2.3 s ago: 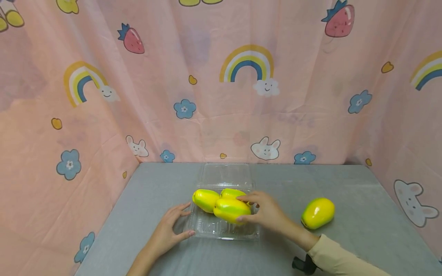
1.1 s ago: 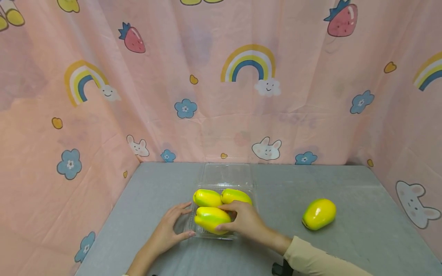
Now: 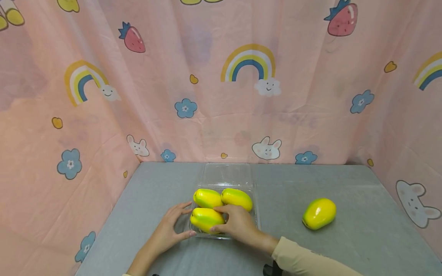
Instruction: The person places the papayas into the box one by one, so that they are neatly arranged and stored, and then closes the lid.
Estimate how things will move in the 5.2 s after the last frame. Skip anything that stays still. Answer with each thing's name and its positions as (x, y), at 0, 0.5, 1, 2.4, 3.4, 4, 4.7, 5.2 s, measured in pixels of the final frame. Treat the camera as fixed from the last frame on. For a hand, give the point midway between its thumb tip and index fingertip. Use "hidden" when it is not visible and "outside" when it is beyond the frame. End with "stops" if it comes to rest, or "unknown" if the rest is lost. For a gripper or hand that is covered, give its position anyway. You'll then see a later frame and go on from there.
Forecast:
right hand: (218, 218) (216, 218) (215, 218) (229, 216) (275, 194) (302, 191) (318, 193) (323, 196)

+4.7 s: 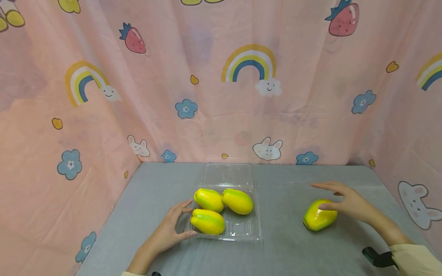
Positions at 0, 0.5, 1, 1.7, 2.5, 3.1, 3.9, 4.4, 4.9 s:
yellow-green papaya: (320, 215) (320, 215) (320, 215) (321, 215) (322, 214) (322, 214) (314, 210) (305, 208) (298, 206)
right hand: (319, 194) (325, 197) (327, 200) (327, 204) (329, 207) (329, 208) (321, 205) (313, 204) (305, 201)

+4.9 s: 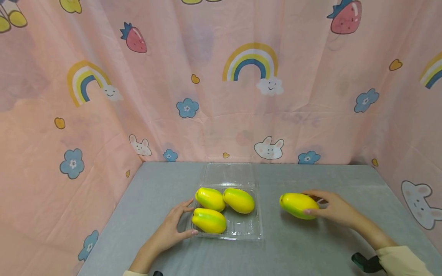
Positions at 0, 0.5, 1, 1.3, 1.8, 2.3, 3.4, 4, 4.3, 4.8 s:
yellow-green papaya: (299, 205) (292, 206) (283, 206) (279, 205) (271, 203) (262, 204) (243, 211) (239, 216) (239, 219) (239, 221)
right hand: (307, 200) (300, 201) (292, 201) (287, 201) (279, 200) (269, 201) (252, 209) (249, 216) (248, 219) (248, 221)

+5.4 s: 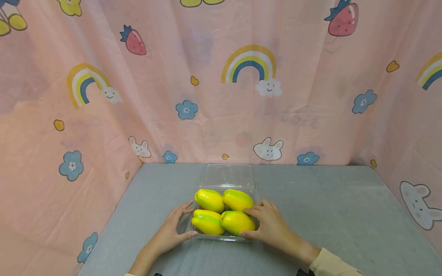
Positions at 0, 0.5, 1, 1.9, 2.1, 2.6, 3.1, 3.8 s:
right hand: (247, 223) (247, 223) (248, 222) (262, 188) (264, 181) (262, 168) stops

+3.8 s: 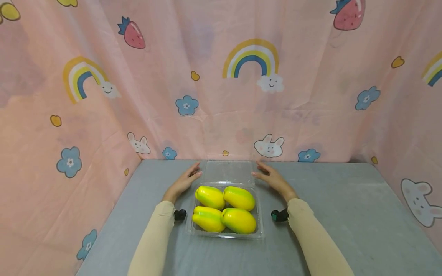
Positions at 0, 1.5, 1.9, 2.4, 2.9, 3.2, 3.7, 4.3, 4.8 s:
clear plastic clamshell box: (226, 208) (227, 200) (227, 198) (227, 195) (227, 195) (227, 195) (228, 196) (227, 199) (226, 203)
left hand: (208, 167) (208, 161) (208, 158) (209, 155) (208, 154) (206, 155) (202, 162) (198, 178) (193, 189)
right hand: (261, 167) (262, 161) (263, 159) (264, 156) (265, 155) (265, 156) (268, 161) (271, 176) (270, 193)

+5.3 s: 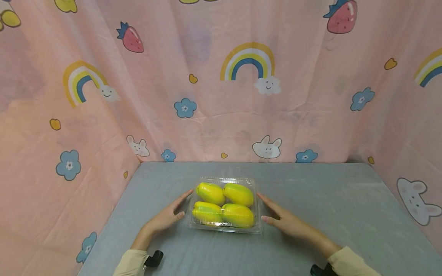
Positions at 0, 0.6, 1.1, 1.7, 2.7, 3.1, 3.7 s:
yellow-green papaya: (207, 213) (207, 213) (207, 213) (207, 213) (209, 205) (210, 192) (211, 189)
yellow-green papaya: (238, 215) (238, 215) (238, 215) (238, 216) (239, 206) (238, 194) (238, 189)
clear plastic clamshell box: (224, 205) (224, 205) (224, 206) (225, 206) (225, 196) (225, 185) (225, 181)
left hand: (198, 200) (200, 205) (200, 207) (201, 208) (206, 199) (208, 187) (209, 184)
right hand: (263, 203) (261, 208) (262, 209) (262, 212) (259, 201) (258, 188) (256, 185)

